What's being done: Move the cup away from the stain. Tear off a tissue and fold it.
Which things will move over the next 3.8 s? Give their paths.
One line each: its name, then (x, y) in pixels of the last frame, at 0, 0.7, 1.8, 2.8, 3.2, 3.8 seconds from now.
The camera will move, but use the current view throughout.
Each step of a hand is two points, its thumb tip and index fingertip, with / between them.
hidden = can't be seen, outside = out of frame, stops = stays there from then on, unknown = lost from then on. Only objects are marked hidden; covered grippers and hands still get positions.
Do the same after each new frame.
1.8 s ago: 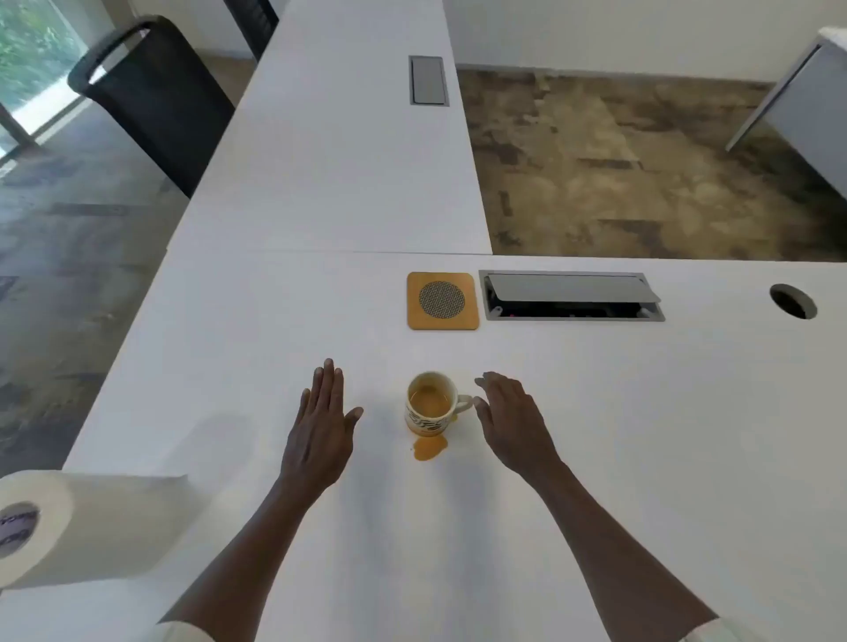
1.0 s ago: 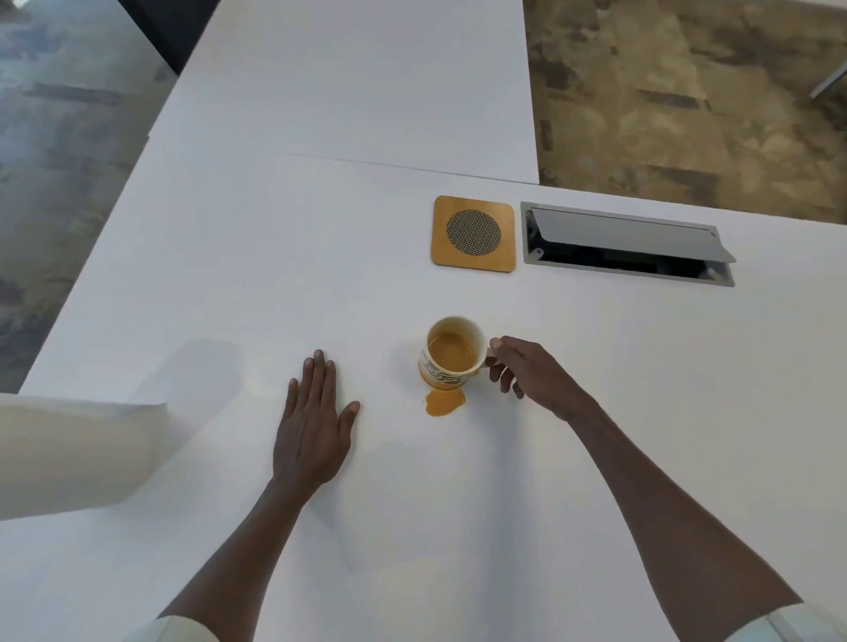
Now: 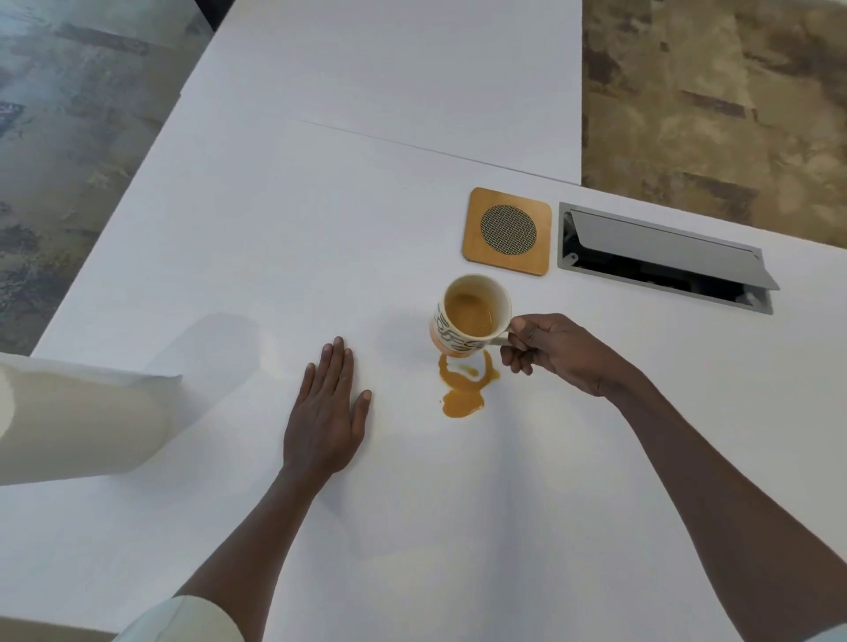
patterned coffee mug: (471, 315) (344, 254) (294, 254) stops
left hand: (361, 392)/(343, 352) (361, 391)/(344, 350) (361, 391)/(345, 351) (358, 393)/(334, 351) (288, 380)/(264, 335) (25, 371)/outside
right hand: (511, 320)/(515, 353) (382, 258)/(388, 288) (325, 255)/(332, 282) (364, 291)/(368, 295) (323, 351)/(319, 353) (105, 406)/(121, 361)

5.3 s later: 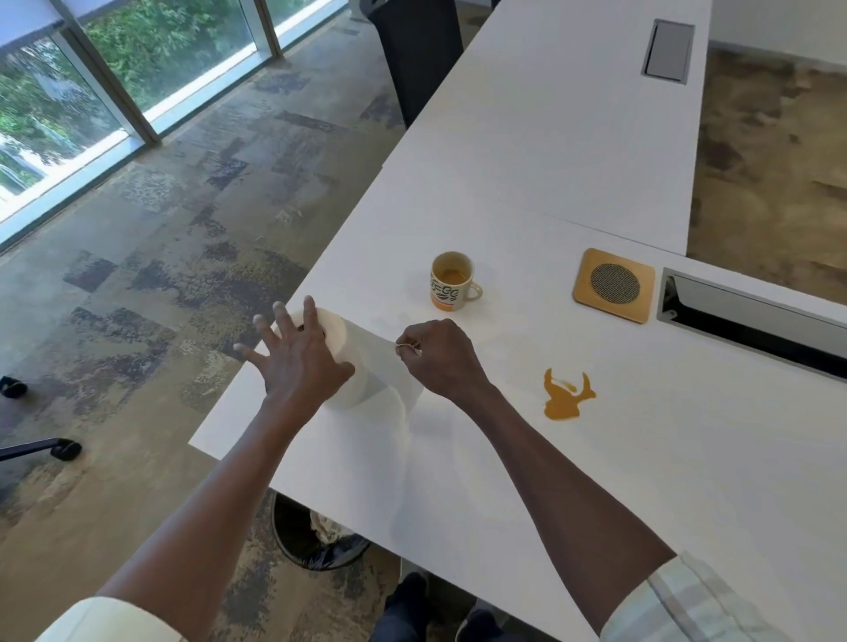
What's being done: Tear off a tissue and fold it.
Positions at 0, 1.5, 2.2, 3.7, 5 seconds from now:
white paper towel roll: (333, 360) (308, 386) (301, 398) (281, 382) (277, 382)
white tissue sheet: (390, 364) (469, 429) (426, 424) (445, 426) (581, 285)
left hand: (354, 368)/(305, 299) (328, 383)/(270, 326) (319, 390)/(287, 347) (280, 357)/(248, 313) (494, 296)/(496, 294)
right hand: (404, 348)/(399, 353) (545, 425)/(541, 428) (364, 383)/(377, 325) (452, 430)/(452, 415) (654, 237)/(647, 231)

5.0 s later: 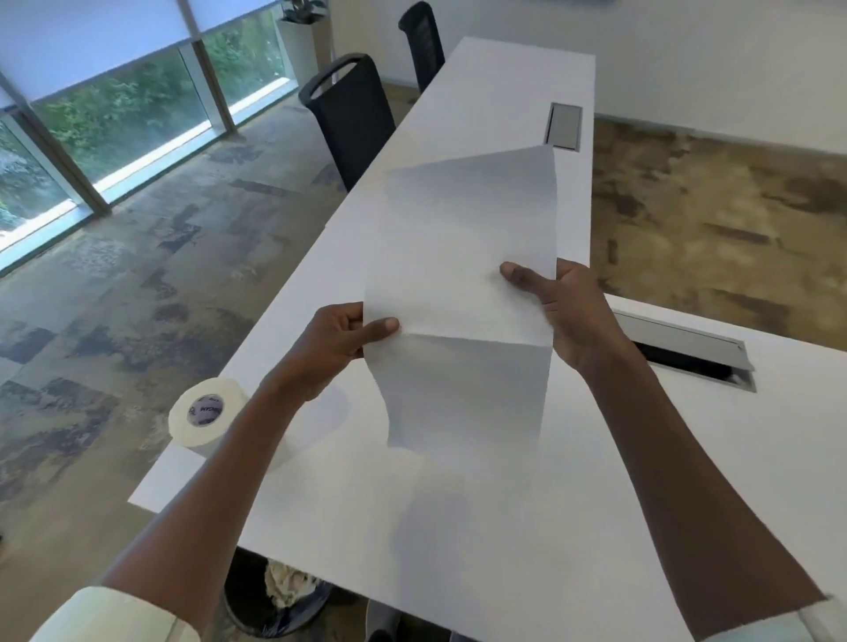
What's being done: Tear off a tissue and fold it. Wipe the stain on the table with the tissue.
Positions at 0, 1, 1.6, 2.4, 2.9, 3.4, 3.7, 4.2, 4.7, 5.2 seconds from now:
white tissue sheet: (461, 311) (477, 366) (483, 364) (504, 371) (500, 417) (478, 446) stops
left hand: (396, 324)/(401, 324) (420, 333)/(410, 305) (437, 299)/(436, 312) (452, 364)/(455, 353) (458, 418)/(445, 375) (449, 449)/(438, 414) (466, 435)/(461, 401) (467, 433)/(461, 405) (453, 443)/(440, 413) (447, 440)/(429, 429)
right hand: (503, 272)/(501, 267) (534, 318)/(536, 309) (538, 340)/(541, 333) (561, 379)/(559, 363) (549, 428)/(554, 410) (504, 448)/(517, 417) (484, 433)/(497, 406) (472, 430)/(480, 402) (522, 447)/(533, 425) (522, 452)/(539, 441)

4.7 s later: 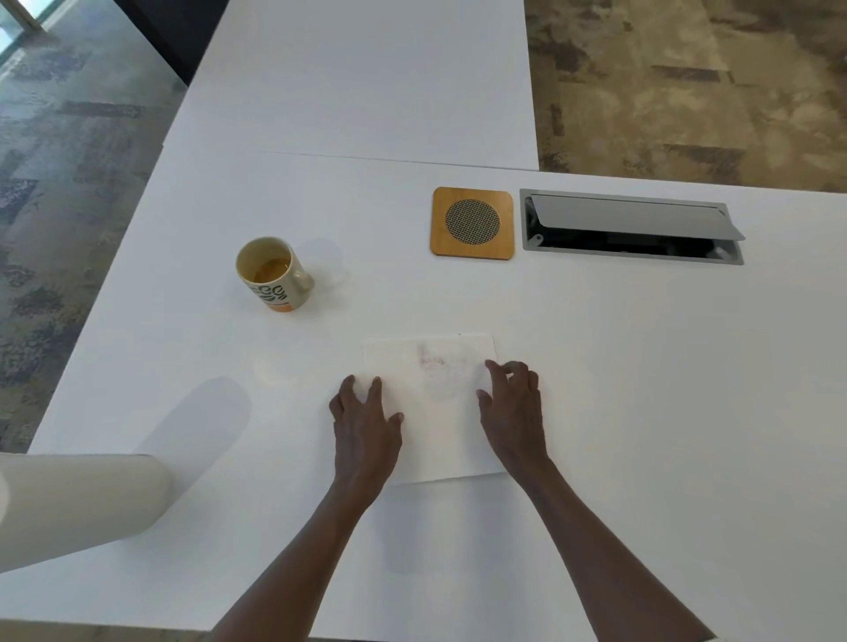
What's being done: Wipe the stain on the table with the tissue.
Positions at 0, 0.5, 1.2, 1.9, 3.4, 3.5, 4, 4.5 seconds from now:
white tissue sheet: (431, 408) (431, 407) (428, 400) (433, 399) (441, 365) (442, 365) (436, 363) (427, 354)
left hand: (396, 416)/(374, 381) (387, 416)/(363, 405) (376, 392)/(389, 370) (378, 391)/(370, 361) (313, 395)/(290, 376) stops
right hand: (484, 398)/(493, 369) (485, 404)/(503, 386) (480, 394)/(501, 379) (481, 394)/(483, 369) (400, 351)/(455, 334) (408, 354)/(451, 340) (425, 359)/(453, 341) (439, 360)/(439, 333)

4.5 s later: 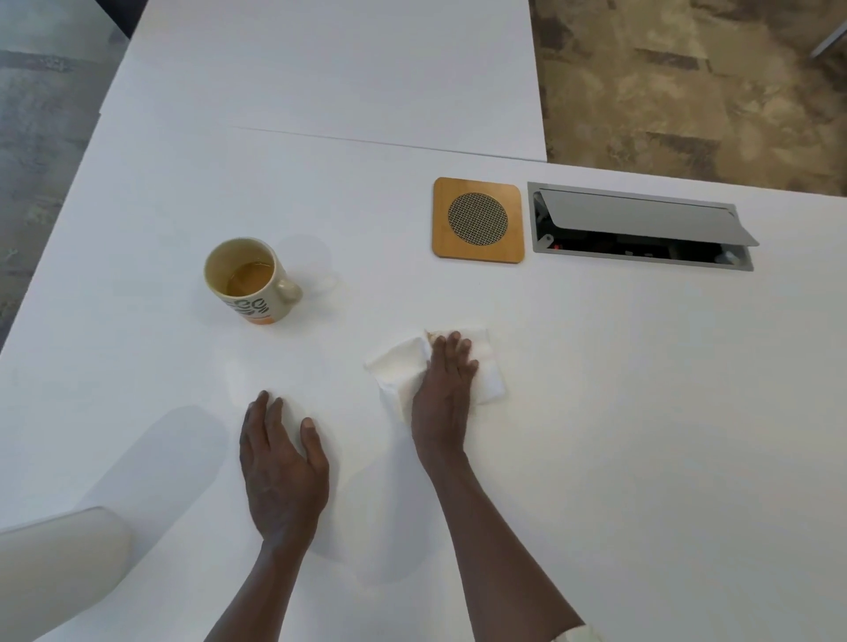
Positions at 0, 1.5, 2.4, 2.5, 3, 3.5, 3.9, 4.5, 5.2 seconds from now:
white tissue sheet: (431, 371) (491, 361) (438, 371) (436, 371) (440, 374) (440, 372) (439, 372) (436, 370) (485, 401)
right hand: (447, 378)/(444, 346) (484, 398)/(476, 345) (443, 399)/(448, 375) (447, 401)/(445, 372) (445, 398)/(431, 387) (435, 391)/(432, 391) (424, 402)/(428, 388) (453, 402)/(431, 385) (493, 429)/(495, 391)

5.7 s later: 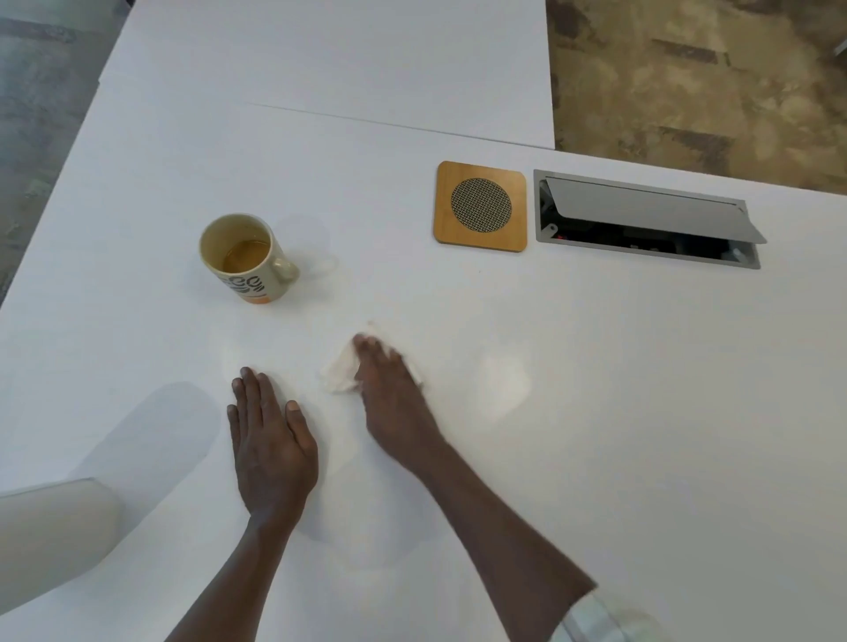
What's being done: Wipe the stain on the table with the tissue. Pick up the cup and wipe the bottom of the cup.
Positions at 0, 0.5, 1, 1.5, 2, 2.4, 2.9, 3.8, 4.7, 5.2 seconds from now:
patterned coffee mug: (246, 258) (246, 258) (246, 258) (246, 258) (246, 258) (246, 258) (246, 258) (245, 256) (244, 253) (174, 235)
white tissue sheet: (360, 361) (506, 378) (410, 273) (332, 384) (394, 327) (415, 461) (388, 398) (367, 359) (416, 346) (345, 291)
left hand: (284, 406)/(251, 379) (285, 408)/(253, 380) (286, 403)/(253, 379) (275, 406)/(249, 377) (248, 424)/(225, 395) (248, 425)/(223, 395) (249, 425)/(222, 396) (292, 263)/(296, 271) (277, 279)/(286, 282) (170, 268)/(194, 285)
right hand: (369, 388)/(369, 348) (508, 400)/(521, 368) (414, 291)/(423, 257) (351, 400)/(332, 360) (406, 351)/(408, 316) (445, 481)/(426, 442) (409, 414)/(401, 376) (370, 377)/(356, 337) (431, 368)/(426, 358) (351, 307)/(365, 273)

